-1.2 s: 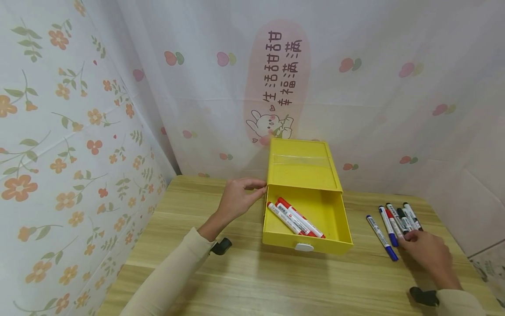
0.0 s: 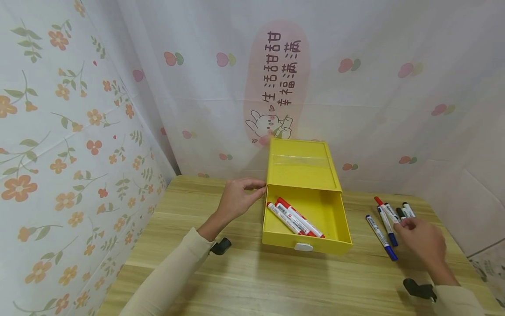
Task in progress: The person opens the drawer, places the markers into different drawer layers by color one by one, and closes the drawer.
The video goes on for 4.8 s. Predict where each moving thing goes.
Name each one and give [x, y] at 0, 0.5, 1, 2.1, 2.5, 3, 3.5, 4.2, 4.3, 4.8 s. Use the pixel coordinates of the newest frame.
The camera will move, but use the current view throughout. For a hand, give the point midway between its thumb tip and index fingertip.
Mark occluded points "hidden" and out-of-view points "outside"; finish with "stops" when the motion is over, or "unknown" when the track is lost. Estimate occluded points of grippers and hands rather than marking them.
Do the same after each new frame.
red-capped white marker: [388, 213] [377, 206] [370, 203] [365, 192] [357, 190] [337, 198] [319, 206] [311, 205] [311, 205] [306, 208]
right hand: [404, 227] [392, 220] [386, 214] [384, 204] [374, 202] [355, 209] [337, 214] [328, 212] [328, 213] [326, 216]

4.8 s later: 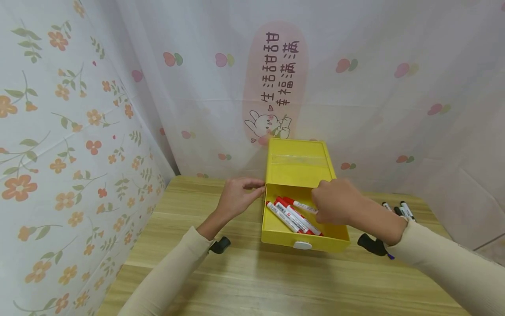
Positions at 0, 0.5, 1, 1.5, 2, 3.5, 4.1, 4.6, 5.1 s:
right hand: [325, 215] [318, 218] [317, 219] [318, 220] [318, 214] [312, 252] [310, 250] [311, 245] [313, 242]

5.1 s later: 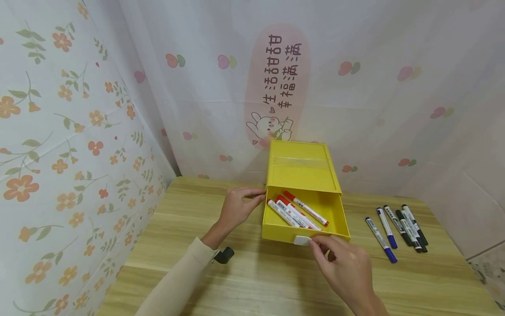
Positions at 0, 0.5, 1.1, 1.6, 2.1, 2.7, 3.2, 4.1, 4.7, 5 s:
yellow drawer with white handle: [305, 219] [305, 216] [305, 211] [304, 206] [303, 202] stops
right hand: [314, 245] [314, 238] [314, 226] [313, 217] [312, 208] [311, 202] [311, 202] [303, 222] [304, 226] [304, 231]

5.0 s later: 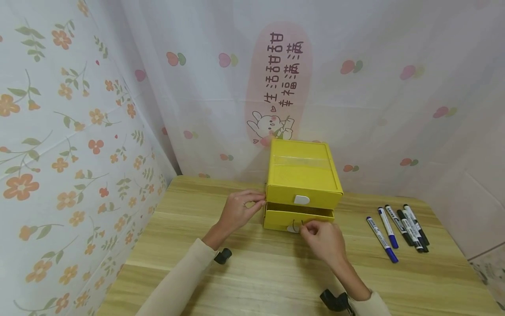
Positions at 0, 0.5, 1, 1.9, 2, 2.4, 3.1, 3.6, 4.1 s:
yellow drawer with black loop pull: [299, 218] [300, 224] [300, 230] [302, 236] stops
right hand: [304, 230] [306, 245] [306, 261] [308, 274] [307, 275] [311, 274] [352, 231] [369, 225] [385, 236]

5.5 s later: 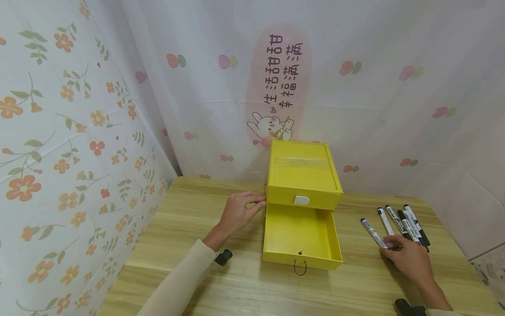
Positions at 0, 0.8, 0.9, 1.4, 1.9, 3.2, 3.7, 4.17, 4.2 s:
blue-capped white marker: [378, 238] [373, 235] [372, 234] [373, 230] [371, 230] [320, 224] [301, 225] [292, 227] [292, 227]
right hand: [387, 245] [383, 243] [383, 242] [384, 239] [384, 238] [333, 228] [313, 228] [303, 232] [303, 232]

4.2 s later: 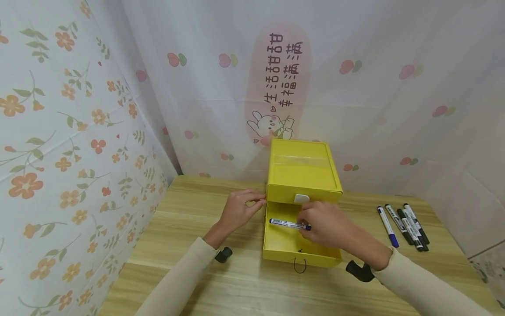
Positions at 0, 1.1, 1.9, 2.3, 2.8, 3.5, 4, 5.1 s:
blue-capped white marker: [292, 225] [287, 231] [285, 236] stops
right hand: [302, 230] [299, 239] [297, 247] [300, 240] [322, 232] [364, 221] [386, 225] [391, 233]

